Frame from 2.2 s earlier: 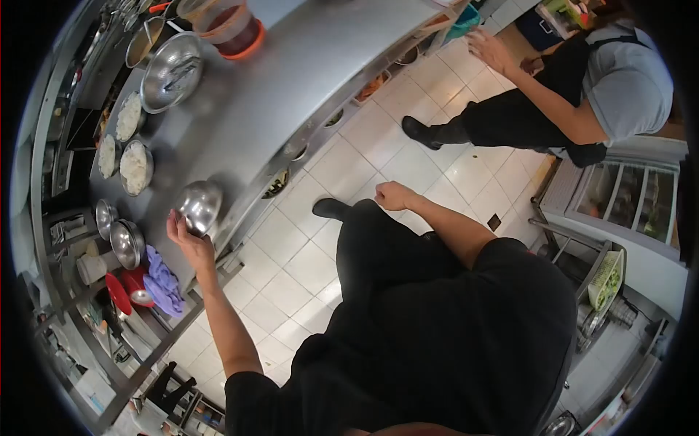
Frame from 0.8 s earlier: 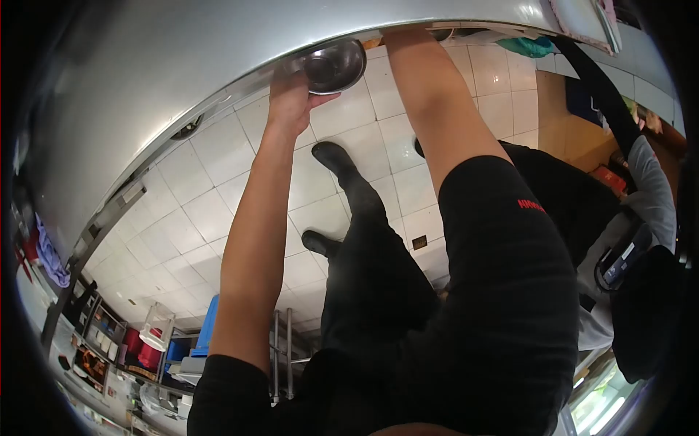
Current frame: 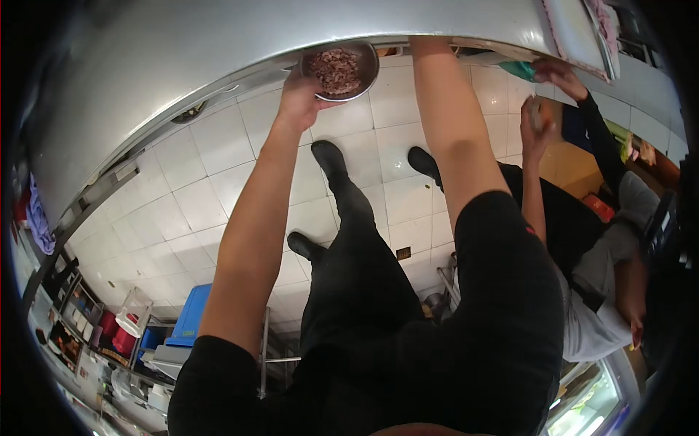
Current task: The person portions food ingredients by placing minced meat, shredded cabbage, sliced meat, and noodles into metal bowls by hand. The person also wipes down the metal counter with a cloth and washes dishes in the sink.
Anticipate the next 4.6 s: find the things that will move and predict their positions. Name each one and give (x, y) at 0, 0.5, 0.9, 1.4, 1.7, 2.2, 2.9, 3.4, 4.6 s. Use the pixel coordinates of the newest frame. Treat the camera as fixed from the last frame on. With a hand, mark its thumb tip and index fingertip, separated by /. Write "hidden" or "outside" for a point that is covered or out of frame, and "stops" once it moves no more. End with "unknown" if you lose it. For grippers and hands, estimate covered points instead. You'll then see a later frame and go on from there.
small steel bowl: (340, 70) (344, 75) (342, 80) (278, 181) (97, 212) (76, 123) (339, 93) (332, 72) (319, 86)
minced meat: (335, 71) (340, 74) (333, 83) (270, 191) (90, 219) (60, 143) (339, 93) (322, 70) (319, 86)
left hand: (321, 87)/(322, 59) (321, 82)/(313, 59) (318, 93)/(318, 62) (247, 191)/(247, 165) (86, 251)/(80, 209) (41, 172)/(58, 102) (313, 112)/(318, 82) (312, 94)/(307, 70) (298, 108)/(292, 88)
right hand: (378, 9)/outside (365, 16)/outside (333, 103)/(326, 71) (270, 206)/(239, 193) (100, 253)/(79, 247) unknown

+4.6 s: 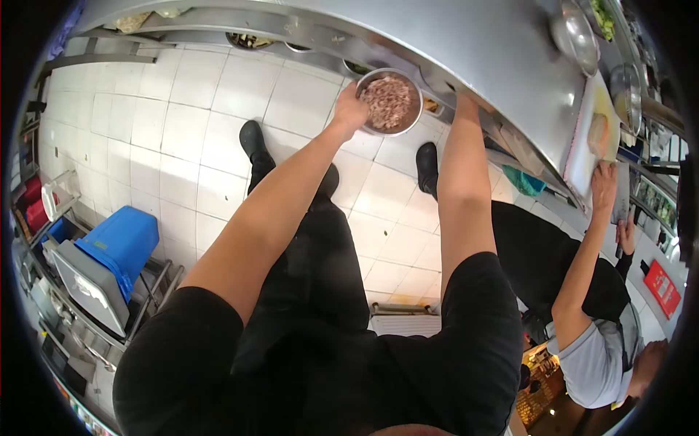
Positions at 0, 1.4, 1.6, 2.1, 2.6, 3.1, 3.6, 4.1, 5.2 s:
small steel bowl: hidden hidden hidden hidden (153, 7) (260, 125) (295, 35) (291, 32) (270, 40)
shredded cabbage: hidden hidden hidden hidden hidden (222, 26) (222, 26) (222, 22) (187, 59)
right hand: (470, 53)/(470, 47) (139, 3)/(140, 25) (250, 166)/(262, 176) (310, 194)/(330, 184) (319, 151)/(326, 141) outside outside outside (275, 33)/(286, 11)

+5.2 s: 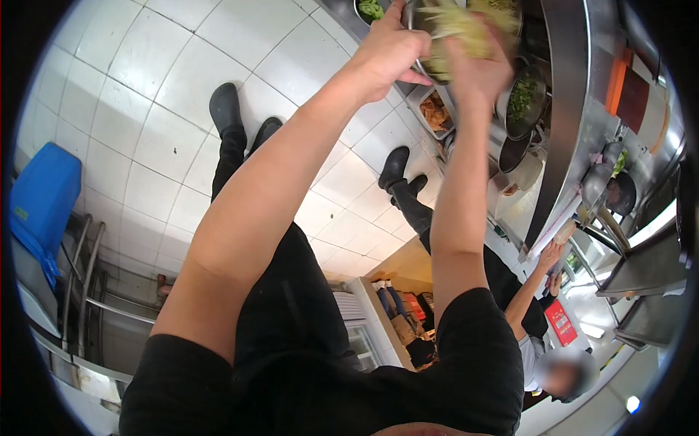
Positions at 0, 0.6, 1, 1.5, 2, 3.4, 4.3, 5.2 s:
small steel bowl: (439, 41) (405, 43) (419, 50) (435, 46) (431, 43) (408, 42) (462, 92) (393, 153)
shredded cabbage: (457, 33) (405, 44) (427, 51) (442, 51) (441, 45) (433, 50) (512, 127) (463, 232)
left hand: (437, 44)/(420, 5) (400, 42)/(411, 19) (401, 49)/(402, 23) (432, 43)/(434, 19) (414, 47)/(413, 19) (386, 40)/(394, 12) (452, 106)/(457, 68) (379, 209)/(399, 137)
right hand: (446, 37)/(467, 21) (408, 53)/(401, 27) (457, 47)/(454, 28) (482, 18)/outside (508, 22)/(514, 9) (540, 93)/(555, 91) (524, 93)/(537, 87) (416, 224)/(439, 187)

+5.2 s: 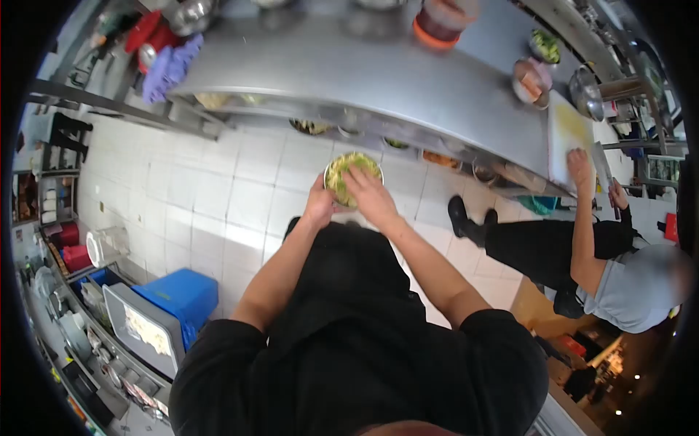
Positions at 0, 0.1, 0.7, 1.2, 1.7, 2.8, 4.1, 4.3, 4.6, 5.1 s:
small steel bowl: (353, 180) (348, 174) (344, 43) (337, 39) (340, 39) (333, 118) (395, 138) (393, 136) (391, 135) (379, 144)
shredded cabbage: (353, 178) (347, 171) (340, 38) (334, 35) (337, 36) (333, 118) (393, 140) (392, 138) (391, 136) (377, 145)
left hand: (338, 195)/(336, 170) (330, 189)/(329, 163) (320, 50)/(327, 38) (311, 37)/(316, 32) (311, 37)/(312, 34) (303, 124)/(298, 114) (379, 139)/(371, 136) (381, 140)/(372, 138) (380, 144)/(372, 140) (367, 154)/(359, 150)
right hand: (356, 193)/(345, 173) (349, 189)/(340, 167) (343, 50)/(339, 27) outside (331, 37)/(331, 31) (457, 150)/(456, 148) (421, 96)/(427, 84) (420, 96)/(426, 84) (429, 98)/(438, 84) (389, 153)/(380, 135)

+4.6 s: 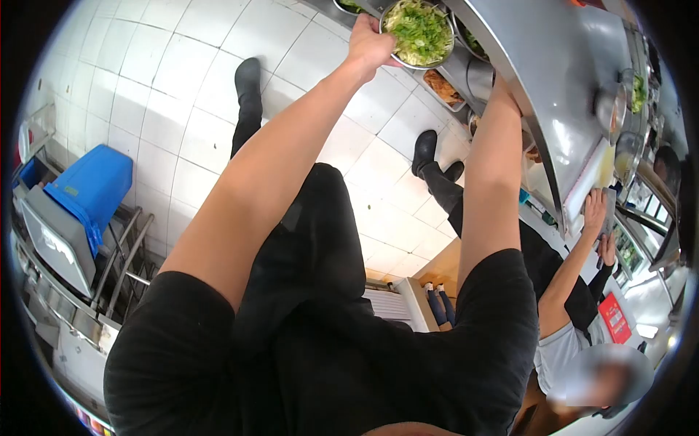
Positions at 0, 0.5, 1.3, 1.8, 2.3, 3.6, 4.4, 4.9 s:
small steel bowl: (417, 34) (392, 37) (417, 85) (445, 113) hidden hidden hidden hidden
shredded cabbage: (417, 35) (390, 37) (413, 84) (439, 111) hidden hidden hidden hidden
left hand: (395, 38)/(383, 27) (367, 43)/(356, 32) (365, 88)/(354, 61) (399, 110)/(391, 72) unknown
right hand: (496, 24)/(517, 18) (401, 56)/(402, 25) (535, 179)/(563, 163) (602, 279)/(619, 278) (422, 172)/(428, 166) (343, 164)/(343, 166) (376, 156)/(389, 128) unknown

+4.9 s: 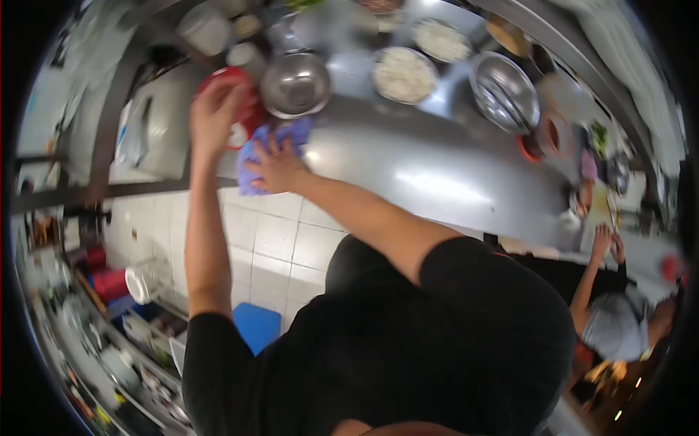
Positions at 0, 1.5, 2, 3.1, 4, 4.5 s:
small steel bowl: (297, 31) (297, 31) (297, 31) (298, 30) (446, 250) (309, 322)
purple cloth: (273, 156) (427, 228) (393, 159) (366, 159) stops
left hand: (240, 90)/(242, 86) (418, 227)/(420, 219) (428, 160)/(402, 141) (297, 40)/(274, 38) (418, 254)/(445, 241) (300, 328)/(297, 314)
right hand: (260, 181)/(253, 160) (451, 272)/(452, 252) (569, 219)/(572, 216) (565, 246)/(560, 244) (480, 265)/(478, 267) (376, 326)/(375, 309)

